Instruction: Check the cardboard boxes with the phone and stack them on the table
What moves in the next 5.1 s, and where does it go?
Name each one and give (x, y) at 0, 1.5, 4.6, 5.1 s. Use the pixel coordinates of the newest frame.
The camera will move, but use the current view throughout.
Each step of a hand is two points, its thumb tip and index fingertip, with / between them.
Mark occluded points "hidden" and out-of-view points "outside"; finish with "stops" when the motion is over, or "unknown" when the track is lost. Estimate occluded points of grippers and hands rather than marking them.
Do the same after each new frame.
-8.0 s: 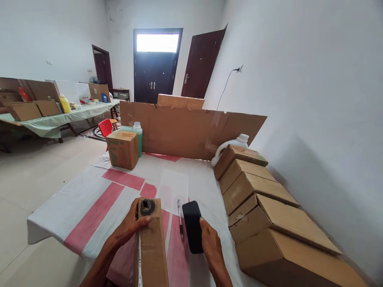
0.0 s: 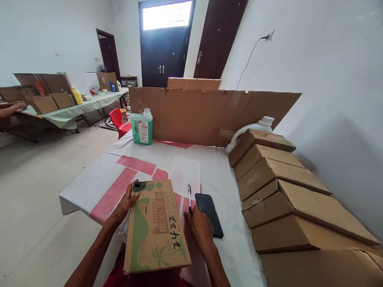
black and white pen: (190, 199) (187, 187) (188, 200) (188, 200)
cardboard box with green coconut print: (157, 226) (168, 233) (166, 231) (155, 186)
left hand: (138, 191)/(138, 182) (151, 220)/(143, 190) (124, 215)/(135, 212) (113, 197)/(129, 183)
right hand: (184, 210)/(191, 216) (178, 200)/(182, 198) (192, 268)/(189, 239) (186, 205)/(181, 190)

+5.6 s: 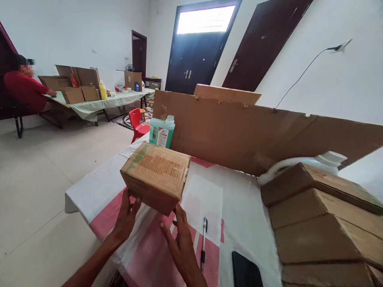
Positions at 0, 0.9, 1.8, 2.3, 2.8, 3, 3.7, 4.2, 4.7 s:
narrow cardboard box with white label: hidden hidden outside outside outside (185, 231) (167, 218) (171, 231) (161, 187)
cardboard box with green coconut print: (156, 177) (154, 144) stops
left hand: (138, 198)/(135, 187) (142, 156)/(134, 151) (91, 199)/(83, 188) outside outside (163, 273)/(157, 229) (160, 267)/(157, 228) (147, 262)/(150, 218) (139, 176)/(150, 180)
right hand: (164, 224)/(175, 203) (155, 176)/(163, 167) outside/(120, 266) unknown

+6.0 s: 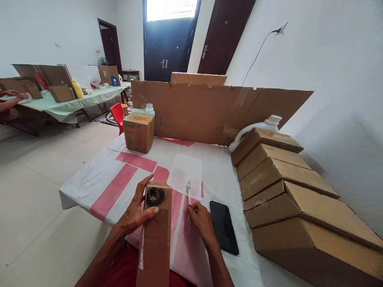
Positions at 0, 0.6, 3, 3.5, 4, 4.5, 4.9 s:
black smartphone: (224, 227) (224, 227) (162, 217) (168, 219) (204, 223) (223, 224) (221, 211)
black and white pen: (189, 196) (194, 205) (189, 201) stops
narrow cardboard box with white label: (156, 235) (156, 243) hidden (147, 233) (152, 228) (152, 226) (141, 219)
left hand: (157, 207)/(151, 177) (167, 217)/(159, 181) unknown
right hand: (185, 202)/(193, 212) (170, 202)/(171, 199) (175, 203)/(151, 214) (182, 206)/(159, 213) unknown

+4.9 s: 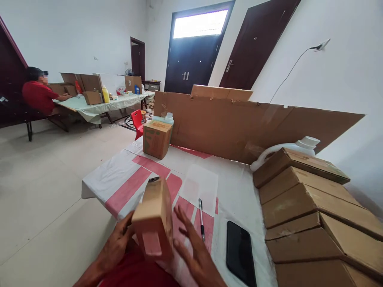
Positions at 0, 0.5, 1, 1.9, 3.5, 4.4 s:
narrow cardboard box with white label: (154, 219) (152, 170) (153, 140) (153, 144) stops
plain flat cardboard box: (320, 274) hidden hidden outside (166, 188) (172, 192)
left hand: (138, 223)/(140, 208) (158, 187)/(138, 167) (160, 152)/(143, 141) (290, 275)/(272, 233) (145, 199)/(144, 188) (167, 194)/(162, 167)
right hand: (174, 237)/(174, 210) (172, 172)/(160, 168) (161, 160)/(157, 159) outside (183, 205)/(188, 189) (190, 189)/(185, 183)

